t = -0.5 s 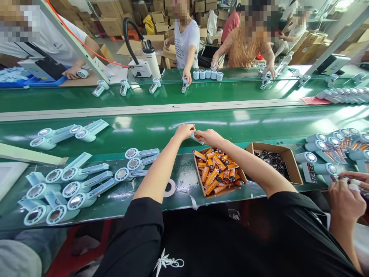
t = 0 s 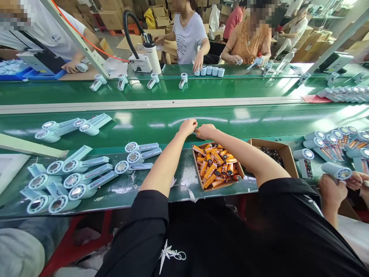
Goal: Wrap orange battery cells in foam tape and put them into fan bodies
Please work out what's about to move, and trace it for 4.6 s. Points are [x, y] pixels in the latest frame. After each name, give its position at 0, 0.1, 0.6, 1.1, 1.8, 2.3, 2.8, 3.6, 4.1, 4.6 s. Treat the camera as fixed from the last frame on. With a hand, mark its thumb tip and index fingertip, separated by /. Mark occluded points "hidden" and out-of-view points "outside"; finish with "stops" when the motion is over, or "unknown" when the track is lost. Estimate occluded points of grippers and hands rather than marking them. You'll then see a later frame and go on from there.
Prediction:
white foam tape roll: [173, 182] [173, 182] [168, 185] [172, 178] [181, 175] [186, 180] [185, 178] [191, 182] [164, 180] [164, 180]
light blue fan body: [195, 129] [194, 127] [234, 133] stops
orange battery cell: [197, 132] [202, 132] [241, 136] stops
light blue fan body: [139, 157] [139, 157] [139, 157] [139, 157] [139, 157] [139, 157] [139, 157] [139, 157] [143, 153] [184, 135]
orange battery cell: hidden hidden hidden hidden [204, 152] [198, 166] [197, 166] [231, 141] [241, 157] [217, 132]
left hand: [196, 125]/[197, 124] [192, 130]/[194, 126] [170, 191]/[171, 187] [170, 185]/[176, 179] [176, 181]/[187, 177] [179, 185]/[189, 184] [182, 184]/[189, 179] [189, 186]/[192, 182] [146, 157]/[147, 156] [177, 135]/[179, 136]
right hand: [197, 136]/[197, 134] [197, 135]/[197, 133] [190, 179]/[186, 161] [198, 165]/[196, 159] [198, 156]/[198, 145] [191, 175]/[192, 162] [195, 170]/[196, 152] [228, 149]/[235, 138] [236, 163]/[249, 161] [212, 130]/[214, 126]

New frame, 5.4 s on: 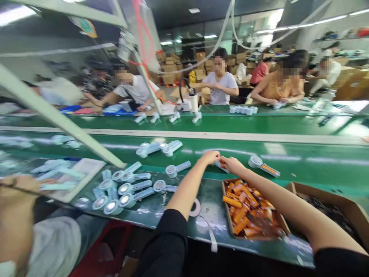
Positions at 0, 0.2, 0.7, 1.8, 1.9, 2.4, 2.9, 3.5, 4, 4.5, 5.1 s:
white foam tape roll: [195, 208] [195, 208] [195, 208] [204, 210] [207, 210] [207, 204] [218, 210] [216, 211] [195, 195] stops
light blue fan body: [220, 165] [219, 165] [219, 162] [235, 169] stops
orange battery cell: [223, 162] [222, 164] hidden [242, 172] stops
light blue fan body: [170, 148] [170, 148] [170, 148] [170, 148] [170, 148] [170, 148] [170, 148] [170, 148] [195, 148] [213, 163] [213, 163]
orange battery cell: hidden hidden hidden hidden [242, 208] [248, 188] [238, 201] [244, 197] [263, 189] [230, 163] [216, 162]
left hand: [222, 161]/[220, 157] [221, 160]/[219, 157] [211, 180]/[211, 177] [200, 221]/[208, 217] [201, 220]/[210, 216] [202, 214]/[212, 211] [215, 216]/[222, 216] [218, 218]/[220, 212] [199, 153]/[196, 150] [207, 163]/[208, 163] [213, 157]/[214, 157]
right hand: [221, 166]/[218, 160] [221, 166]/[218, 162] [222, 166]/[223, 167] [228, 195]/[226, 181] [230, 195]/[231, 182] [248, 189]/[250, 181] [236, 208]/[234, 196] [250, 197]/[252, 188] [269, 194]/[284, 193] [230, 163]/[230, 156] [216, 166]/[214, 162]

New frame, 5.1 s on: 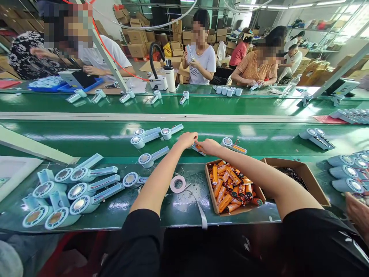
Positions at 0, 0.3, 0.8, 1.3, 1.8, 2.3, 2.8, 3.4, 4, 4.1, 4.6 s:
white foam tape roll: [178, 184] [178, 184] [178, 184] [178, 184] [178, 184] [192, 198] [192, 194] [201, 200] [204, 194] [207, 194] [197, 187]
light blue fan body: [196, 148] [194, 145] [196, 144] [209, 143] [244, 148] stops
orange battery cell: [199, 146] hidden hidden hidden [247, 159] stops
orange battery cell: hidden hidden hidden hidden hidden hidden hidden [226, 193] [230, 191] [235, 186] [241, 183]
light blue fan body: [170, 132] [178, 130] [157, 132] [156, 138] [140, 178] stops
light blue fan body: [144, 132] [144, 132] [158, 139] [156, 151] [143, 191] [159, 193] stops
light blue fan body: [141, 141] [141, 141] [141, 140] [153, 160] [148, 214] [158, 215] stops
left hand: [196, 141]/[197, 141] [186, 134]/[181, 128] [159, 146]/[158, 142] [154, 161]/[150, 158] [155, 209]/[156, 204] [191, 208]/[194, 202] [194, 207]/[199, 202] [199, 212]/[211, 206] [212, 208]/[215, 198] [212, 205]/[217, 197] [199, 199]/[207, 193]
right hand: [199, 151]/[197, 147] [197, 151]/[197, 150] [201, 150]/[200, 151] [214, 146]/[212, 143] [216, 169]/[211, 167] [211, 229]/[204, 218] [216, 182]/[210, 177] [225, 209]/[226, 205] [224, 197]/[224, 175] [226, 193]/[229, 173] [240, 185]/[250, 169]

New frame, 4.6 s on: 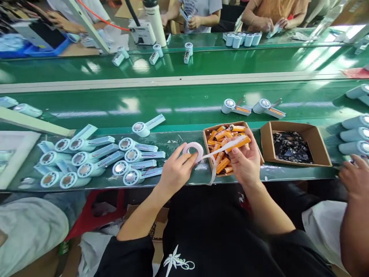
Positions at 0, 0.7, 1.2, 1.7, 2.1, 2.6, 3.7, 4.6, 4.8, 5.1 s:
white foam tape roll: [193, 152] [193, 159] [182, 153] [182, 153] [182, 153] [182, 153] [180, 157] [199, 166] [204, 168] [204, 168]
light blue fan body: [146, 127] [146, 127] [153, 125] [188, 116] [191, 116] [193, 117] [226, 109] stops
orange battery cell: [237, 144] [264, 125] [251, 136] [197, 105] [198, 112] [196, 116] [235, 110] stops
orange battery cell: hidden hidden hidden hidden hidden hidden hidden [246, 157] [228, 163] [224, 167]
left hand: [194, 162]/[201, 156] [185, 170]/[198, 166] [156, 127]/[155, 126] [184, 115]/[185, 116] [189, 111]/[189, 111] [191, 110]/[193, 110] [180, 167]/[184, 161] [193, 173]/[203, 171] [199, 174]/[209, 173] [202, 174]/[210, 172]
right hand: [236, 147]/[249, 130] [255, 133]/[270, 122] [251, 134]/[258, 121] [196, 107]/[194, 101] [197, 116]/[194, 112] [197, 119]/[194, 117] [208, 208]/[213, 211] [242, 167]/[235, 155] [226, 177]/[222, 161] [221, 178]/[218, 161]

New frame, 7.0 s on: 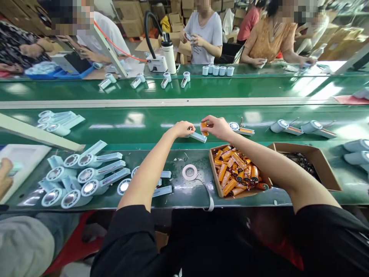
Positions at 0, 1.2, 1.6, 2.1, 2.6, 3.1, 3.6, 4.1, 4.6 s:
white foam tape roll: [190, 172] [186, 176] [182, 180] [200, 178] [210, 182] [211, 180] [213, 182] [211, 181] [193, 176]
light blue fan body: [195, 136] [243, 135] stops
orange battery cell: [205, 129] [244, 138] stops
orange battery cell: hidden hidden hidden [243, 160] [233, 176] [233, 170] [228, 169] [229, 171] [268, 146]
left hand: [192, 133]/[193, 133] [185, 184]/[189, 182] [182, 188]/[189, 187] [196, 188]/[205, 187] [207, 190]/[214, 187] [211, 190]/[218, 183] [209, 191]/[218, 185] [207, 191]/[218, 185] [194, 187]/[200, 182]
right hand: [201, 131]/[201, 123] [206, 184]/[201, 173] [225, 190]/[225, 187] [238, 164]/[239, 155] [231, 181]/[225, 169] [228, 175]/[225, 158] [229, 166]/[229, 154] [225, 178]/[225, 160] [267, 149]/[276, 132]

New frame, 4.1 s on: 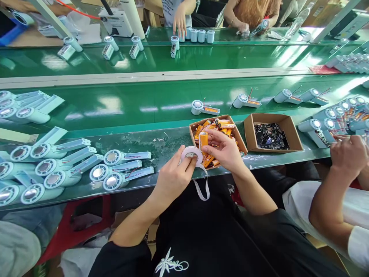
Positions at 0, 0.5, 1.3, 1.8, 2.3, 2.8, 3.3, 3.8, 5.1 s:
white foam tape roll: [191, 156] [174, 154] [172, 148] [172, 148] [172, 148] [172, 148] [169, 155] [179, 160] [193, 162]
light blue fan body: [120, 157] [120, 157] [146, 126] [180, 114] [182, 113] [180, 108] [187, 107] stops
orange battery cell: [204, 141] [242, 113] [231, 113] [190, 104] [184, 113] [188, 108] [197, 108] stops
left hand: [187, 165]/[197, 159] [176, 163]/[181, 158] [141, 128]/[146, 130] [177, 113]/[177, 114] [181, 107]/[181, 108] [180, 139]/[177, 138] [165, 166]/[173, 160] [171, 170]/[184, 163] [191, 170]/[199, 163]
right hand: [201, 149]/[202, 133] [241, 116]/[250, 97] [225, 123]/[227, 115] [188, 109]/[187, 99] [183, 117]/[182, 112] [189, 111]/[187, 108] [188, 186]/[194, 190] [204, 145]/[198, 140] [207, 145]/[206, 136]

